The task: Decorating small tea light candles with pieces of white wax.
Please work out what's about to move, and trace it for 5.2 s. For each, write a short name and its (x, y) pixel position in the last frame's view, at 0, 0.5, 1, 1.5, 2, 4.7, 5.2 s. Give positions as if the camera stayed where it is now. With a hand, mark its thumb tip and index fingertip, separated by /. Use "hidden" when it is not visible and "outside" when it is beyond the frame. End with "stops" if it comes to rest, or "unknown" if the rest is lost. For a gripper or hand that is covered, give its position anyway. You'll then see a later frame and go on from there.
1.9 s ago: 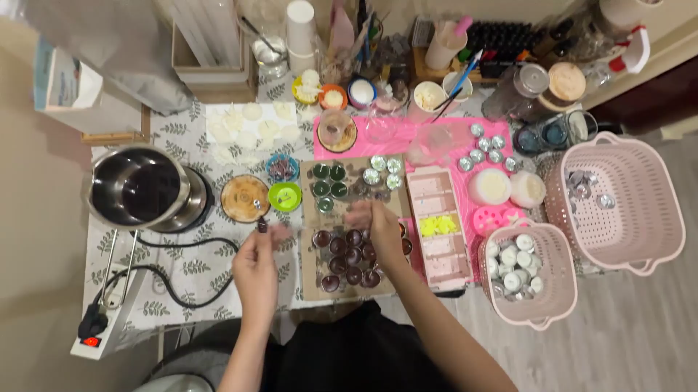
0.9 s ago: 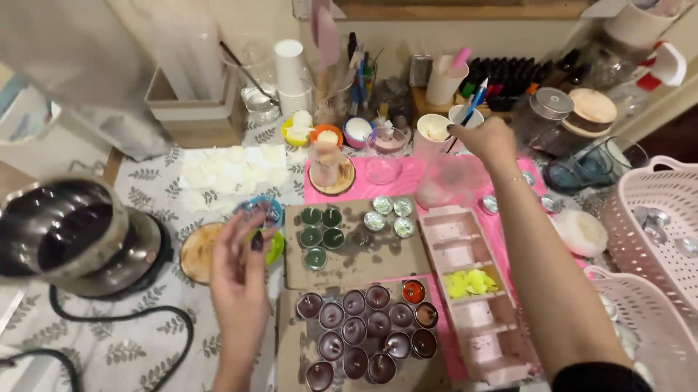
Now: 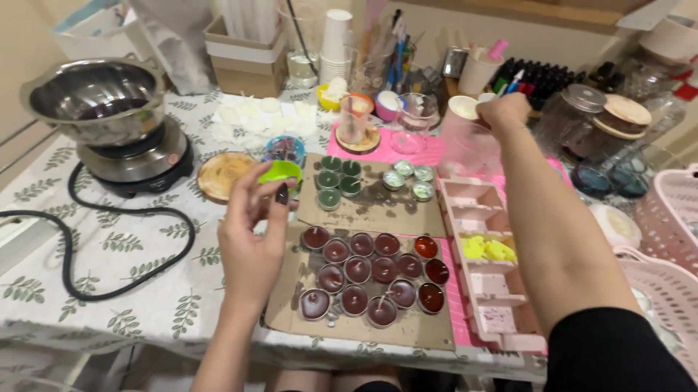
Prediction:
paper cup of wax pieces: (461, 114) (477, 54) (312, 250) (281, 253) (218, 265) (257, 293) (306, 286)
black tweezers: (503, 70) (514, 44) (353, 220) (680, 311) (556, 338) outside (477, 299)
left hand: (281, 199)/(268, 164) (267, 223)/(250, 188) (352, 285)/(311, 228) (340, 283)/(314, 247) (286, 293)/(286, 292) (329, 314)/(264, 254) (339, 320)/(292, 258)
right hand: (479, 109)/(498, 108) (513, 35)/(520, 32) (345, 234)/(344, 231) (618, 294)/(589, 275) (512, 363)/(522, 344) outside (472, 288)/(452, 271)

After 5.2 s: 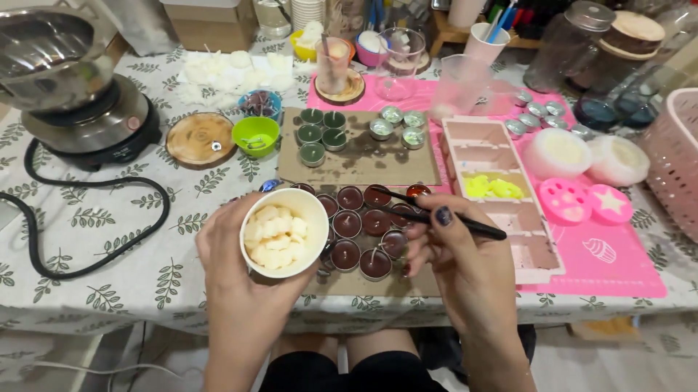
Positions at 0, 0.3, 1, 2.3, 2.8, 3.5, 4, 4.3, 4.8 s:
paper cup of wax pieces: (284, 234) (271, 228) (275, 227) (233, 224) (236, 230) (271, 227) stops
black tweezers: (442, 216) (355, 227) (322, 232) (349, 198) (336, 197) (322, 224) (339, 223) (320, 230) (309, 234)
left hand: (314, 259)/(258, 197) (294, 248)/(245, 192) (299, 251)/(257, 192) (272, 243)/(213, 193) (274, 247)/(214, 198) (292, 248)/(249, 191) (297, 249)/(253, 191) (300, 248)/(251, 191) (302, 246)/(248, 191)
right hand: (443, 215)/(424, 203) (348, 237)/(350, 216) (311, 246)/(318, 225) (335, 197)/(344, 197) (321, 197)/(331, 195) (310, 232)/(317, 223) (325, 227)/(333, 219) (306, 235)/(315, 223) (296, 236)/(307, 228)

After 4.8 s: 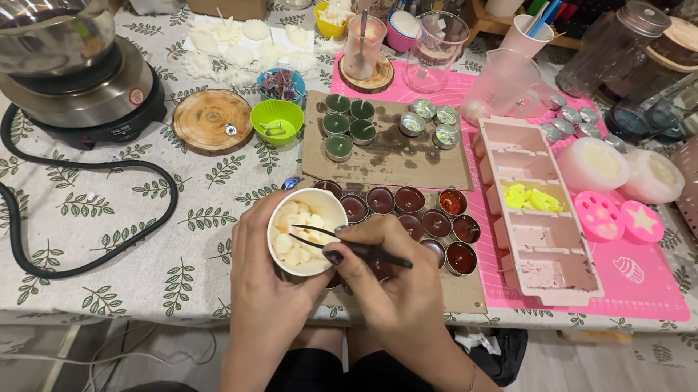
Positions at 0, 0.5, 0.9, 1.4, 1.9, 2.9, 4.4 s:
paper cup of wax pieces: (308, 232) (304, 232) (300, 232) (304, 231) (309, 231) (310, 231) (290, 220)
black tweezers: (354, 247) (350, 242) (350, 232) (374, 225) (359, 255) (410, 190) (391, 224)
small pinkish wax piece: (286, 226) (286, 226) (286, 226) (286, 226) (286, 226) (335, 200) (355, 221)
left hand: (338, 257)/(285, 194) (334, 255)/(279, 195) (336, 255)/(278, 195) (337, 252)/(284, 194) (342, 256)/(286, 192) (336, 260)/(294, 192) (324, 243)/(269, 185)
right hand: (340, 249)/(351, 240) (338, 248)/(344, 237) (336, 236)/(341, 229) (361, 228)/(365, 222) (337, 263)/(350, 249) (420, 179)/(420, 190) (372, 230)/(379, 220)

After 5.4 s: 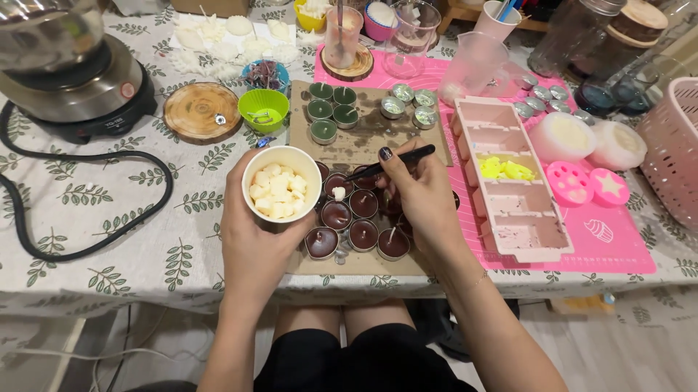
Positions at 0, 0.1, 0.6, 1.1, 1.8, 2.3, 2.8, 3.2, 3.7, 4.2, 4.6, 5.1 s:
paper cup of wax pieces: (281, 185) (279, 187) (282, 193) (282, 194) (282, 193) (284, 193) (284, 193) (285, 192) (304, 206) (303, 205) stops
black tweezers: (390, 162) (387, 169) (369, 196) (380, 176) (387, 163) (380, 166) (372, 167) (375, 170) (371, 201) (348, 188) (411, 160) (424, 157)
small white wax piece: hidden hidden hidden hidden hidden hidden hidden hidden hidden (310, 209) (349, 178) (377, 182)
left hand: (313, 214)/(258, 153) (312, 215)/(257, 154) (312, 217)/(261, 160) (312, 219)/(261, 160) (312, 220)/(263, 161) (313, 220)/(264, 161) (313, 220)/(263, 160) (313, 221)/(263, 160) (326, 233)/(288, 172) (323, 231)/(288, 171) (321, 230)/(284, 169) (322, 229)/(283, 169)
right hand: (383, 157)/(388, 165) (377, 167)/(383, 172) (360, 194)/(368, 194) (370, 172)/(382, 179) (381, 155)/(389, 165) (371, 158)/(383, 163) (361, 165)/(372, 164) (367, 169)/(376, 168) (359, 203)/(366, 201) (336, 185)/(347, 189) (419, 147)/(420, 156) (424, 146)/(425, 157)

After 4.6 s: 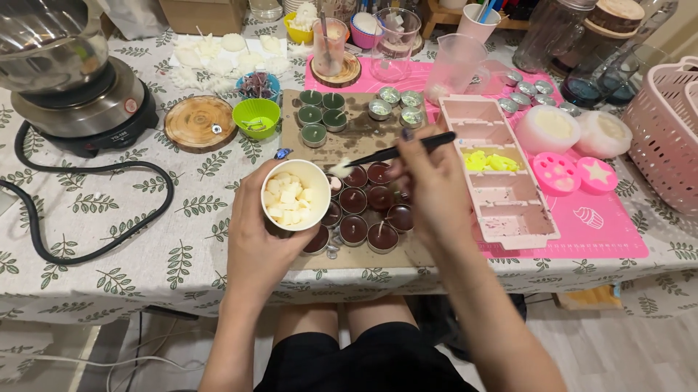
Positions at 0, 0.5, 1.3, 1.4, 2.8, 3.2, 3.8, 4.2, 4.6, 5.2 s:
black tweezers: (399, 150) (414, 150) (410, 133) (412, 135) (419, 161) (429, 154) (384, 175) (335, 177) (338, 172) (432, 169)
small white wax piece: (340, 170) (370, 175) (358, 175) stops
small white wax piece: hidden hidden hidden hidden hidden hidden hidden hidden (286, 194) (381, 190)
right hand: (405, 137)/(408, 146) (414, 140)/(416, 150) (405, 125)/(408, 136) (413, 123)/(413, 136) (408, 158)/(416, 161) (422, 148)/(429, 154) (382, 171)/(385, 172) (326, 169)/(334, 181) (339, 158)/(343, 172) (429, 158)/(430, 167)

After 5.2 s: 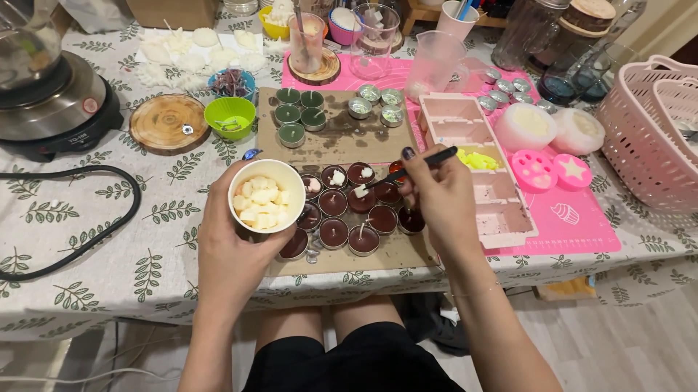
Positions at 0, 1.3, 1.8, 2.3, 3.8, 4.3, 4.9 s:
black tweezers: (411, 169) (403, 162) (333, 188) (308, 180) (326, 189) (301, 180) (303, 178)
right hand: (408, 158)/(410, 167) (392, 153)/(401, 162) (329, 184)/(333, 182) (295, 183)/(306, 172) (319, 191)/(320, 185) (286, 179)/(295, 175) (289, 172)/(301, 176)

